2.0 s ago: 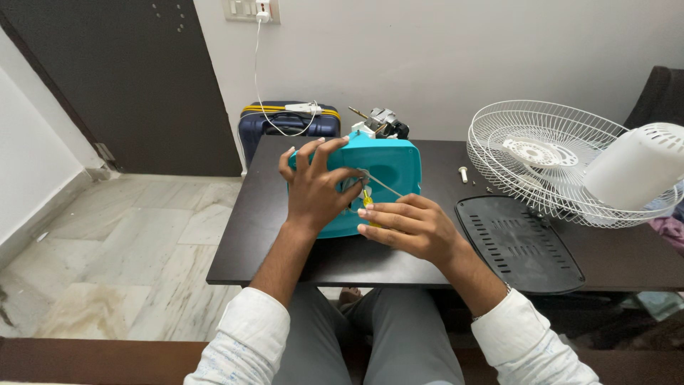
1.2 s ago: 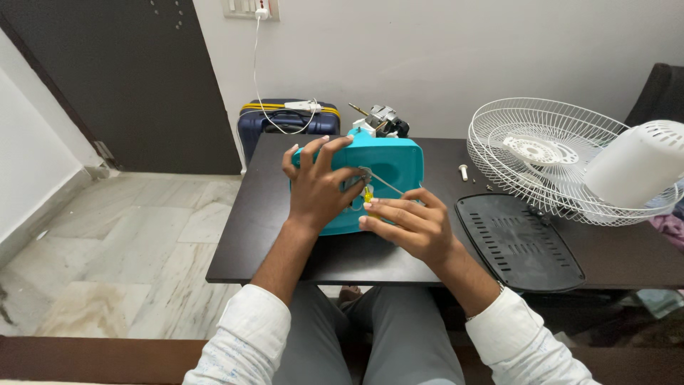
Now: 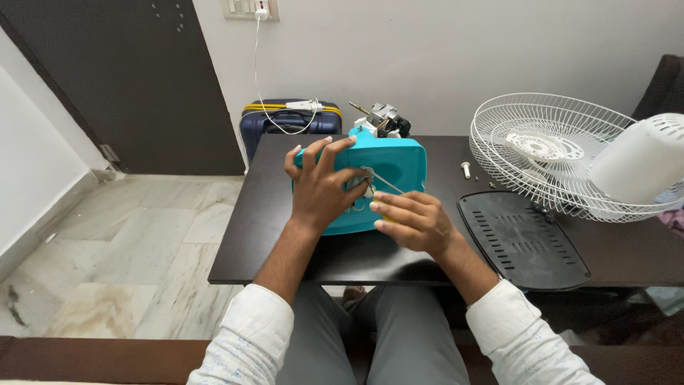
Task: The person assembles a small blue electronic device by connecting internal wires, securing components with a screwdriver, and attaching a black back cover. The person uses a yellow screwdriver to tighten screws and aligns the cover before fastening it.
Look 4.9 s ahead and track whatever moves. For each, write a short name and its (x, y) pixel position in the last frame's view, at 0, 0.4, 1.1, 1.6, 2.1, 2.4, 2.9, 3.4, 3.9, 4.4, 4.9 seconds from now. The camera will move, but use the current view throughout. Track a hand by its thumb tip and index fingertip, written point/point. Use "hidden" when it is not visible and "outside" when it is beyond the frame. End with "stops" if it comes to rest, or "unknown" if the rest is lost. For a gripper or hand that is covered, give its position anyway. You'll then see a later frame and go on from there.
yellow screwdriver: (375, 200) (381, 204) (375, 198) (377, 202) (375, 198) (379, 197) (376, 201) (381, 199) (371, 198) (376, 196) (470, 169)
right hand: (380, 221)/(379, 221) (377, 220)/(374, 225) (377, 225)/(375, 225) (371, 216)/(374, 225) (375, 222)/(372, 221) (378, 211)/(381, 211) (365, 220)/(380, 216) (374, 210)/(367, 206) (370, 222)/(362, 216) (369, 214)/(380, 210) (464, 196)/(464, 188)

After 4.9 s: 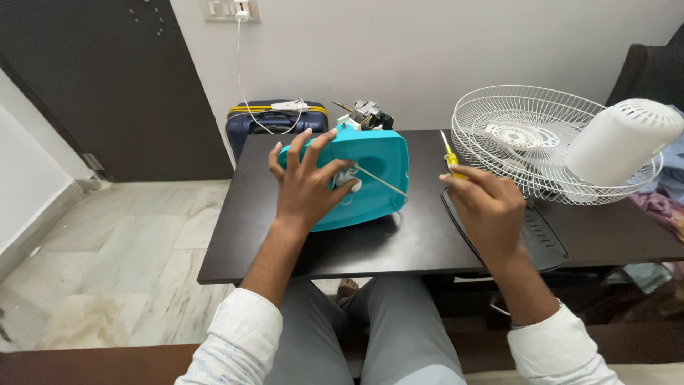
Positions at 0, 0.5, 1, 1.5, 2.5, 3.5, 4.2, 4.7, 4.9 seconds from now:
teal fan base with motor: (346, 180) (345, 182) (337, 175) (337, 175) (337, 175) (332, 174) (350, 177) (331, 172) (333, 174)
yellow screwdriver: (451, 159) (433, 204) stops
white power cord: (387, 184) (387, 184) (387, 184) (387, 184) (387, 184) (402, 174) (419, 165) (412, 167) (412, 167)
left hand: (358, 187)/(345, 175) (348, 186)/(340, 172) (392, 237)/(389, 224) (469, 293)/(456, 263) (451, 281)/(449, 255) (282, 194)/(265, 161) (310, 182)/(282, 137) (389, 163)/(387, 105) (389, 162)/(387, 120)
right hand: (447, 187)/(446, 179) (425, 218)/(427, 212) (449, 148)/(451, 155) (400, 129)/(408, 138) (403, 133)/(403, 158) (414, 188)/(405, 185) (424, 172)/(423, 153) (463, 224)/(466, 200) (507, 290)/(490, 241)

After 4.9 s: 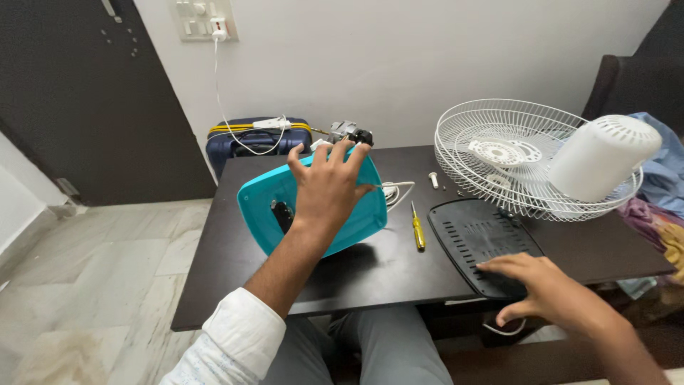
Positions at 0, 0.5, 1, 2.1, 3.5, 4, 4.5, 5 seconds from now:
black vented back cover: (486, 244) (488, 248) (474, 249) (445, 245) stops
small black rubber foot: hidden (508, 229) (508, 229) (475, 225) (499, 222) stops
small black rubber foot: hidden (504, 223) (504, 223) (504, 223) (504, 223) (465, 215) (489, 224) hidden
left hand: (369, 189)/(365, 147) (377, 199)/(379, 160) (376, 205)/(375, 167) (374, 209)/(375, 168) stops
right hand: (498, 318)/(479, 265) (494, 310)/(476, 288) (484, 318)/(465, 294) (474, 230)/(477, 220) (494, 228)/(498, 216) (467, 219)/(475, 213) (490, 230)/(496, 222) (504, 240)/(508, 228)

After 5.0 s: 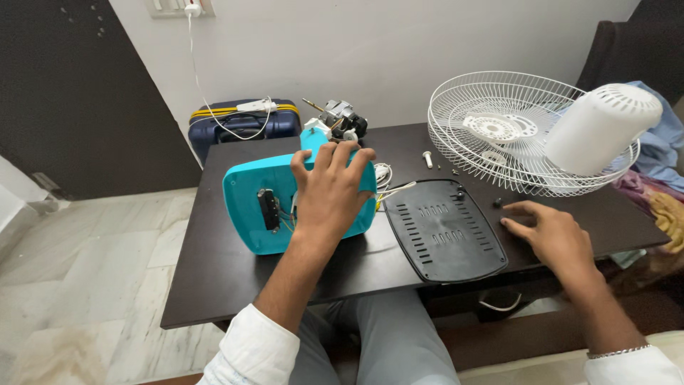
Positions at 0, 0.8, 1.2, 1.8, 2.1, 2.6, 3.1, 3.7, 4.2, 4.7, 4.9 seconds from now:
teal fan base with motor: (299, 202) (300, 201) (301, 200) (300, 200) (300, 199) (301, 200) (302, 199) (298, 201) (294, 201) (285, 199) (285, 199)
black vented back cover: (445, 230) (445, 230) (445, 230) (445, 230) (445, 230) (445, 230) (445, 230) (445, 230) (451, 243) (488, 210) (413, 182)
small black rubber foot: (458, 197) (461, 196) (459, 196) (511, 205) (518, 209) stops
small black rubber foot: (461, 189) (461, 189) (461, 189) (461, 189) (461, 189) (453, 189) (527, 206) (528, 215) (529, 223) stops
left hand: (368, 198)/(371, 155) (367, 199)/(371, 155) (368, 199)/(372, 155) (368, 197)/(372, 156) (368, 198)/(372, 155) (367, 198)/(371, 157) (368, 196)/(372, 156) (366, 200)/(369, 150) (362, 208)/(366, 150) outside/(450, 367) outside/(479, 359)
right hand: (505, 223)/(509, 210) (464, 200)/(470, 191) (458, 202)/(462, 190) (515, 210)/(518, 195) (509, 190)/(509, 180) (455, 192)/(456, 185) (528, 213)/(530, 201) (506, 230)/(513, 209) (488, 300)/(468, 280) (568, 204)/(573, 195) (488, 176)/(489, 167)

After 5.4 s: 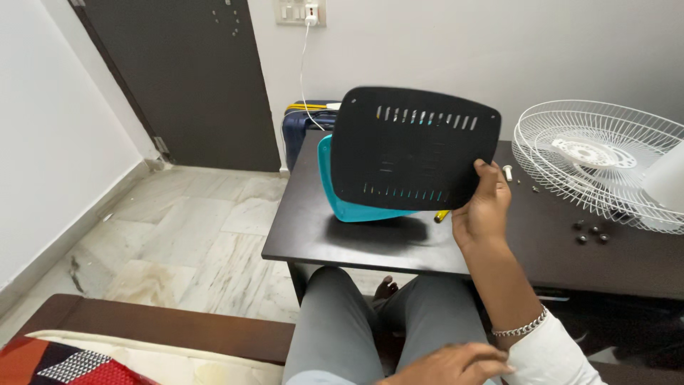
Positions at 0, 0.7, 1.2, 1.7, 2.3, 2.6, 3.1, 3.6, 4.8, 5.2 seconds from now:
teal fan base with motor: (344, 206) (344, 206) (344, 206) (344, 206) (344, 206) (376, 128) (383, 132) (383, 133) (399, 146) (399, 145)
black vented back cover: (414, 149) (582, 156) (438, 176) (387, 186) (380, 176) (381, 175) (384, 178) (381, 181) (396, 193) (397, 193)
white power cord: (464, 173) (464, 173) (464, 173) (464, 173) (464, 173) (464, 173) (464, 173) (463, 180) (472, 190) hidden
left hand: (487, 382)/(504, 368) (500, 370)/(517, 326) (471, 324)/(473, 306) (335, 208)/(318, 183) (327, 188)/(316, 172) (326, 187)/(316, 171) (334, 185)/(319, 169) (339, 179)/(317, 150) (345, 179)/(345, 162) (350, 182)/(340, 156)
right hand: (479, 159)/(473, 155) (572, 206)/(547, 187) (506, 181)/(501, 168) (454, 179)/(457, 163) (441, 166)/(448, 153) (441, 167)/(447, 155) (446, 173)/(451, 162) (459, 193)/(463, 199) (483, 182)/(479, 166) (467, 161)/(454, 145)

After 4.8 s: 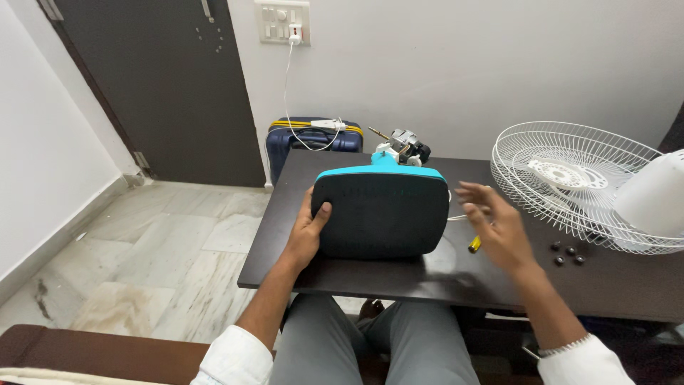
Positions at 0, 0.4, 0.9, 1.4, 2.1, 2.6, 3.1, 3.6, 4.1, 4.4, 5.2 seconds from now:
black vented back cover: (381, 216) (381, 217) (381, 216) (380, 217) (381, 216) (384, 216) (385, 216) (383, 217) (381, 216) (380, 214) (367, 210)
white power cord: (455, 214) hidden hidden hidden hidden hidden hidden hidden hidden hidden (445, 205)
left hand: (327, 203)/(328, 184) (332, 207)/(323, 178) (336, 205)/(316, 172) (326, 203)/(315, 172) (325, 192)/(322, 167) (330, 187)/(330, 169) (349, 189)/(331, 169) (348, 191)/(328, 171) (360, 214)/(318, 173) (358, 214)/(319, 174) (344, 207)/(303, 168)
right hand: (466, 206)/(462, 189) (450, 186)/(437, 168) (446, 189)/(442, 168) (443, 184)/(438, 165) (437, 190)/(447, 164) (449, 189)/(441, 171) (447, 191)/(447, 166) (426, 199)/(448, 170) (426, 195)/(443, 169) (420, 203)/(440, 170) (448, 216)/(447, 208)

